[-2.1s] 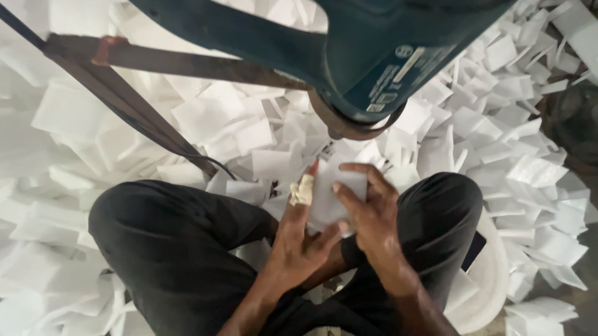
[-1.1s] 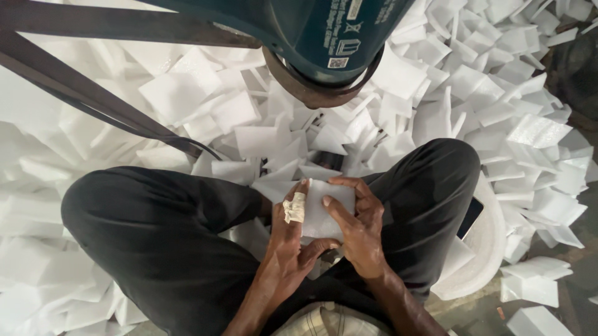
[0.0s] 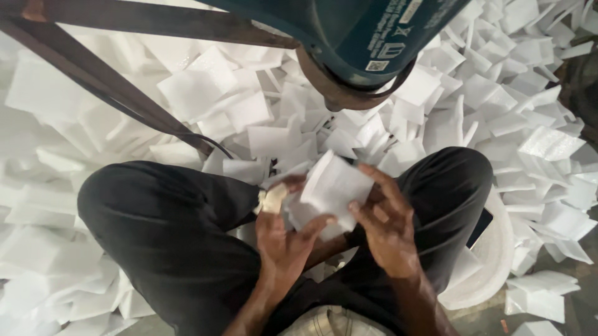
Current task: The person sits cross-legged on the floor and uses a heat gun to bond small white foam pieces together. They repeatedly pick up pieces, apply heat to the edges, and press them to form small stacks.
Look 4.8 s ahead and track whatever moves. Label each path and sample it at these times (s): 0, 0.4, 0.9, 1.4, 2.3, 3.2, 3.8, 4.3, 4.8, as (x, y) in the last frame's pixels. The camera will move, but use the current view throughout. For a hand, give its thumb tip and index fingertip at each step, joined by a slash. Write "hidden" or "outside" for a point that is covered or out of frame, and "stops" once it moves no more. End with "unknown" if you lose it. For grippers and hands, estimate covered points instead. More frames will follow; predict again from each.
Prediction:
white foam corner piece: (332, 191) (346, 137) (330, 191) (327, 147) (320, 223) (324, 229) (325, 230) (313, 143) (313, 223)
left hand: (337, 215)/(297, 184) (349, 149)/(317, 107) (320, 217)/(302, 195) (303, 190)/(288, 162) (286, 226)/(295, 217) (291, 222)/(311, 198) (285, 228)/(303, 190) (274, 216)/(295, 193) (290, 227)/(299, 210)
right hand: (351, 203)/(361, 165) (372, 139)/(384, 103) (344, 197)/(349, 165) (351, 173)/(332, 170) (327, 279)/(319, 272) (335, 264)/(335, 240) (347, 257)/(346, 239) (339, 178)/(340, 157) (329, 252)/(328, 233)

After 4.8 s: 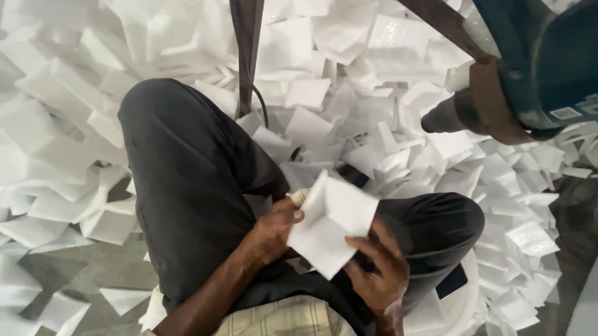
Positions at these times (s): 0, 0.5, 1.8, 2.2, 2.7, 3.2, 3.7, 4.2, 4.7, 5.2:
white foam corner piece: (332, 222) (144, 230) hidden hidden hidden hidden hidden hidden hidden hidden
folded white foam rectangle: hidden hidden hidden (411, 117) (374, 193) (367, 199) (366, 196) (379, 180) (404, 179) (408, 180)
white foam triangle: hidden hidden (321, 169) (324, 171) (339, 184) (337, 179) (351, 179) (344, 170) (310, 171) hidden
left hand: (304, 217)/(314, 206) (142, 251)/(150, 227) (330, 176)/(326, 176) (330, 170)/(332, 174) (336, 177)/(344, 164) (335, 178)/(340, 170) (349, 188)/(356, 170) (340, 181)/(346, 164) (312, 178)/(313, 167) (327, 196)/(336, 186)
right hand: (341, 253)/(353, 236) (382, 191)/(383, 173) (364, 174)/(367, 161) (400, 149)/(408, 151) (381, 192)/(387, 190) (377, 193)/(392, 187) (391, 192)/(384, 184) (381, 196)/(407, 171) (399, 190)/(413, 181) (402, 190)/(433, 178)

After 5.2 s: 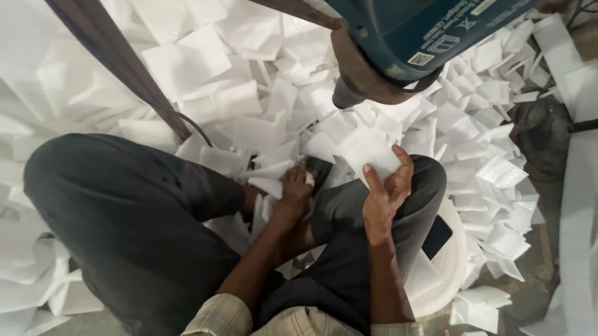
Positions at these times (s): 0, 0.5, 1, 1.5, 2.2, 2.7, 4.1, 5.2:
folded white foam rectangle: (369, 155) (373, 163) (389, 167) (405, 165) (358, 187) (339, 186) (336, 224) (337, 216)
white foam triangle: hidden hidden hidden hidden (295, 194) (294, 193) (311, 230) (311, 210)
left hand: (305, 191)/(311, 179) (317, 166)/(315, 144) (304, 179)/(298, 174) (326, 164)/(328, 155) (287, 203)/(281, 179) (280, 196)/(278, 182) (311, 233)/(313, 199) (313, 235)/(304, 193)
right hand: (366, 167)/(393, 146) (377, 171)/(405, 153) (386, 175)/(420, 155) (409, 170)/(432, 153) (362, 190)/(383, 171) (339, 191)/(359, 171) (336, 231)/(356, 203) (340, 213)/(353, 190)

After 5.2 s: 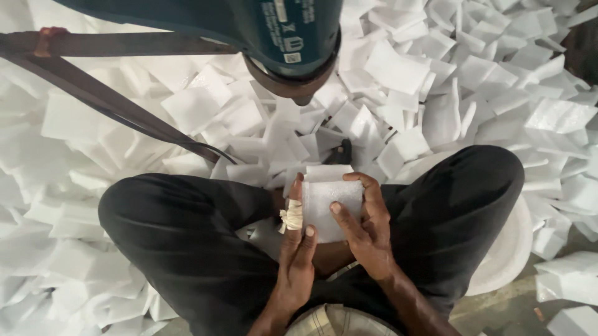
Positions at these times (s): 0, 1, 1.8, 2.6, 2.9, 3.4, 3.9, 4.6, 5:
folded white foam rectangle: (333, 207) (336, 179) (318, 134) (325, 187) (328, 191) (324, 188) (333, 206) stops
white foam triangle: (305, 207) (307, 184) hidden (303, 189) (306, 194) (286, 182) (302, 195) stops
left hand: (309, 231)/(297, 193) (253, 204)/(300, 158) (295, 157)/(286, 125) (260, 219)/(295, 168) (272, 231)/(295, 176) (293, 207)/(284, 174) (303, 210)/(301, 182) stops
right hand: (334, 204)/(345, 178) (340, 173)/(348, 147) (332, 116)/(338, 94) (332, 185)/(332, 166) (342, 188)/(341, 165) (334, 226)/(335, 204) (339, 206)/(345, 177) (337, 200)/(341, 181) (337, 200)/(340, 181)

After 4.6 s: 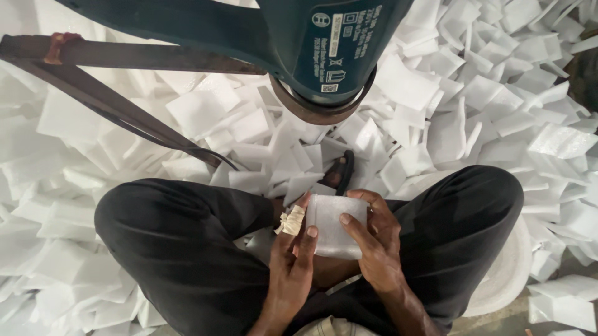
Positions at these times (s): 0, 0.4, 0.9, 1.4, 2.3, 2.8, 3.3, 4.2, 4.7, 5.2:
folded white foam rectangle: (338, 225) (338, 226) (341, 218) (349, 155) (308, 207) (314, 209) (309, 199) (325, 158) (266, 224) (273, 229)
white foam triangle: (309, 215) (309, 213) (314, 216) (316, 151) hidden hidden (282, 203) (293, 158) (240, 234) (249, 234)
left hand: (315, 229)/(309, 197) (311, 228)/(308, 200) (287, 224)/(314, 208) (269, 153)/(306, 167) (312, 229)/(285, 185) (316, 231)/(291, 184) (310, 225)/(276, 187) (302, 212)/(284, 191) (243, 254)/(250, 217) (252, 256)/(260, 216)
right hand: (344, 218)/(348, 198) (344, 217)/(348, 197) (354, 217)/(344, 204) (384, 162)/(356, 125) (309, 195)/(309, 180) (312, 196)/(312, 181) (319, 196)/(317, 163) (348, 188)/(335, 189) (293, 245)/(282, 253) (297, 248)/(285, 244)

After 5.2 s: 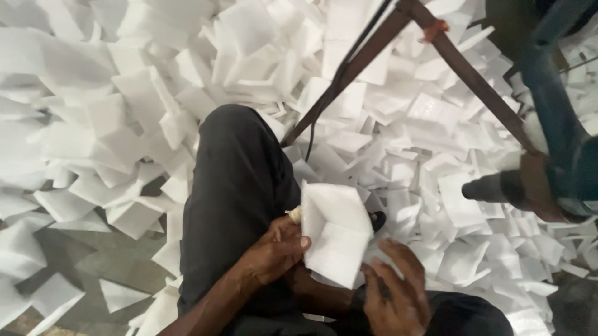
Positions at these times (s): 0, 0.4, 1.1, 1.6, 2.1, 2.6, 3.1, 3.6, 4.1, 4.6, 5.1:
white foam triangle: hidden hidden hidden hidden (325, 189) (325, 233) (347, 233) (347, 240) (380, 258) (395, 268) (405, 266)
folded white foam rectangle: hidden hidden hidden hidden hidden hidden (406, 229) (369, 260) (409, 285) (408, 285) (415, 285)
left hand: (311, 242)/(325, 214) (307, 240)/(325, 211) (256, 225)/(282, 220) (359, 230)/(347, 206) (325, 197)/(321, 193) (326, 205)/(327, 205) (350, 215)/(353, 205) (359, 245)/(361, 235) (381, 263)/(385, 245) (397, 273)/(401, 244) (401, 283)/(410, 242)
right hand: (359, 263)/(372, 256) (370, 244)/(361, 228) (373, 233)/(384, 218) (354, 222)/(359, 214) (327, 237)/(332, 219) (352, 180)/(354, 160) (398, 239)/(407, 238) (365, 265)/(389, 260) (398, 293)/(444, 274) (401, 292)/(436, 276) (394, 292)/(438, 269)

